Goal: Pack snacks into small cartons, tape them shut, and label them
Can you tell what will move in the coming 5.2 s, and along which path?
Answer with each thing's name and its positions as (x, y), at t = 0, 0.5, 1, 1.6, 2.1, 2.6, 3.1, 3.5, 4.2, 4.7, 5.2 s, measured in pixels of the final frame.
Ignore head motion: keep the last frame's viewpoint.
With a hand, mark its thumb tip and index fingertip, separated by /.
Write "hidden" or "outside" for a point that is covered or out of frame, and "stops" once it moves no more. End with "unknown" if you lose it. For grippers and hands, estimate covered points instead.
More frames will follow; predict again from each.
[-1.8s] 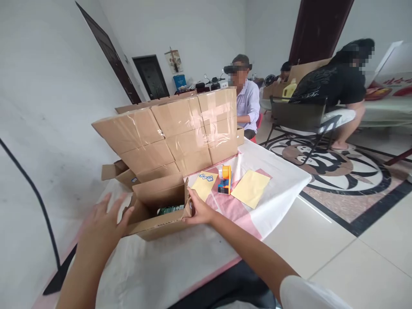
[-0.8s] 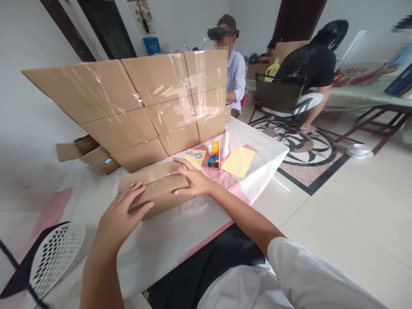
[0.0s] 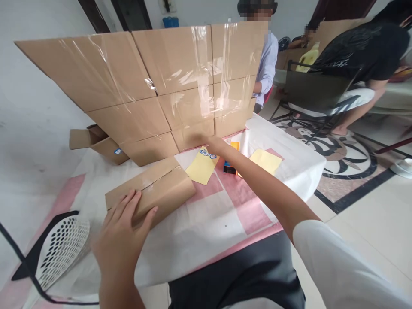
yellow sheet with blue labels: (203, 166) (202, 158) (238, 187) (223, 203) (226, 194) (211, 213) (222, 206) (187, 145) (223, 158) stops
small blue and white label: hidden hidden hidden hidden hidden hidden (247, 170) (253, 177) (241, 185) (232, 202) (226, 214)
left hand: (152, 207)/(141, 190) (157, 205)/(150, 188) (241, 178)/(241, 174) (230, 182)/(229, 193) (224, 181)/(226, 188) (219, 188)/(219, 188) (215, 181)/(214, 186) (191, 123)/(184, 127) (239, 186)/(240, 188) (233, 205)/(225, 217) (224, 216)/(213, 228)
right hand: (211, 150)/(204, 143) (210, 147)/(209, 151) (250, 180)/(243, 186) (235, 187)/(236, 174) (233, 178)/(232, 177) (222, 185)/(218, 181) (250, 166)/(243, 175) (258, 166)/(253, 176) (245, 189)/(245, 183) (237, 204)/(233, 206) (228, 214)/(231, 218)

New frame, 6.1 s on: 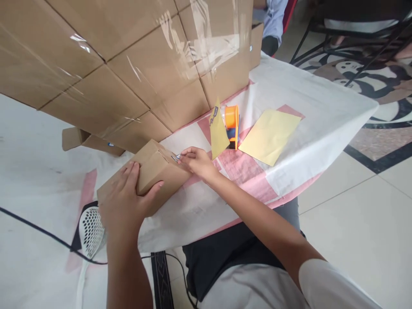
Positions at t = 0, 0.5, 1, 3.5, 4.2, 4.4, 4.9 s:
small brown carton: (147, 178) (142, 182) (132, 190) (107, 207) stops
orange and blue tape dispenser: (231, 126) (231, 126) (231, 126) (257, 97) (204, 118) (190, 123) (190, 123)
strip of clear tape: hidden hidden hidden hidden (165, 198) (173, 200) (165, 212)
left hand: (158, 178)/(138, 159) (154, 180)/(136, 163) (138, 189)/(124, 170) (220, 173)/(210, 179) (181, 184)/(168, 194) (176, 187)/(164, 196) (180, 214)/(165, 218)
right hand: (179, 156)/(181, 155) (176, 159)/(173, 161) unknown

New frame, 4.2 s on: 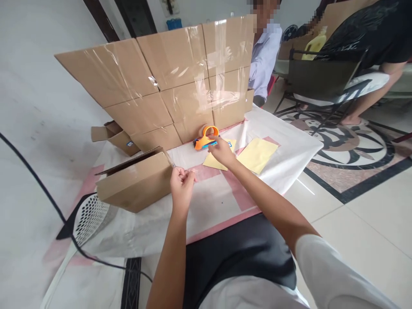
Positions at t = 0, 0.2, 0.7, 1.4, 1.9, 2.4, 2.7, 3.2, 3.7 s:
small brown carton: (136, 181) (136, 181) (136, 181) (136, 181) (136, 181) (135, 176) (139, 176) (143, 174) (138, 174)
orange and blue tape dispenser: (213, 134) (203, 136) stops
strip of clear tape: (189, 172) (194, 173) (192, 174) (95, 173) (116, 166) (119, 170) (128, 173) (127, 163) (127, 163)
left hand: (196, 170)/(184, 177) (193, 170)/(181, 177) (192, 191)/(180, 193) (118, 179)/(115, 174) (131, 175)/(128, 184) (133, 179)/(122, 192) (136, 184)/(129, 202) (166, 193)/(158, 178) (160, 182)/(141, 167)

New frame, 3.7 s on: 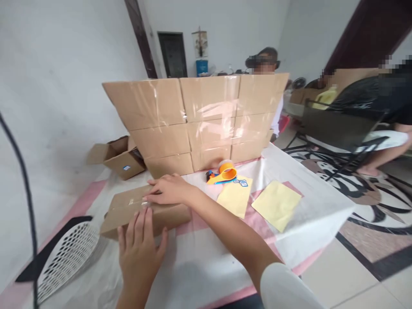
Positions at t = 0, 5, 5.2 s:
small brown carton: (145, 213) hidden (272, 139)
small brown carton: (122, 159) (174, 204) (175, 205)
white and brown snack packets: hidden (130, 161) (110, 152)
left hand: (166, 223)/(151, 205) (128, 154)/(124, 155) (105, 154)/(103, 157)
right hand: (144, 200)/(144, 197) (197, 219)/(203, 176) (198, 219)/(203, 178)

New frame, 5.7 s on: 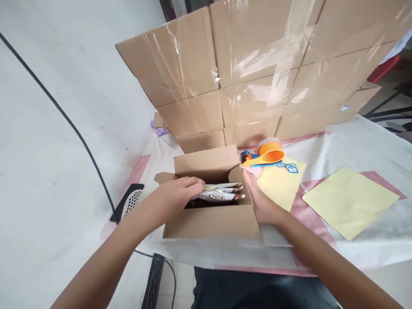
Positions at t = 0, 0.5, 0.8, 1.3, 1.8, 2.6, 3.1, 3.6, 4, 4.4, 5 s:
small brown carton: (209, 197) (208, 189) (210, 187) (216, 196) (219, 189) (214, 197) (209, 200) (209, 200) (209, 200) (209, 200) (213, 197)
orange and blue tape dispenser: (265, 154) (265, 154) (265, 154) (265, 154) (265, 154) (300, 169) (328, 161) (308, 161) (264, 151) stops
white and brown snack packets: (219, 192) (205, 194) (194, 196) (194, 196) hidden hidden hidden hidden hidden hidden hidden
strip of clear tape: hidden hidden hidden hidden hidden hidden hidden hidden (290, 234) (268, 229) (208, 192)
right hand: (234, 216)/(241, 168) (235, 212)/(247, 168) (237, 207)/(249, 169) (236, 211)/(247, 174) (264, 206)/(252, 173) (322, 188)/(306, 192) (365, 187)/(360, 207) (342, 146)/(328, 167) (274, 158)/(272, 165) (274, 208)/(276, 221) (212, 177)/(213, 181)

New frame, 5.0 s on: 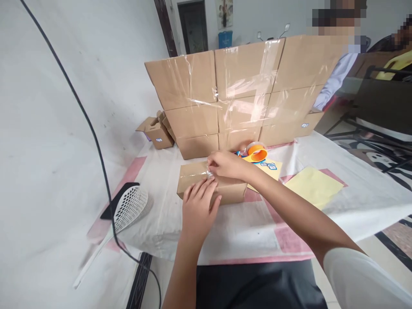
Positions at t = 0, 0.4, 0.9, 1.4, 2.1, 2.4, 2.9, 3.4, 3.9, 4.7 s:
small brown carton: (211, 183) (213, 178) (207, 181) (201, 186) (193, 182) stops
yellow sheet with blue labels: (267, 173) (267, 173) (267, 173) (268, 173) (270, 173) (285, 172) (331, 165) (305, 154) (309, 148) (299, 152)
left hand: (217, 193)/(218, 179) (217, 185)/(215, 171) (220, 182)/(211, 168) (227, 183)/(220, 176) (260, 188)/(262, 188) (268, 191)/(273, 196) (294, 173)/(291, 166) (279, 156)/(271, 161) (295, 156)/(285, 160) (288, 159)/(283, 159)
right hand: (210, 167)/(212, 170) (248, 154)/(250, 150) (275, 171)/(283, 163) (264, 169)/(271, 158) (264, 162)/(274, 155) (277, 167)/(274, 166) (307, 165)/(294, 165) (305, 160)/(297, 163) (303, 159)/(301, 161) (283, 165)/(288, 161)

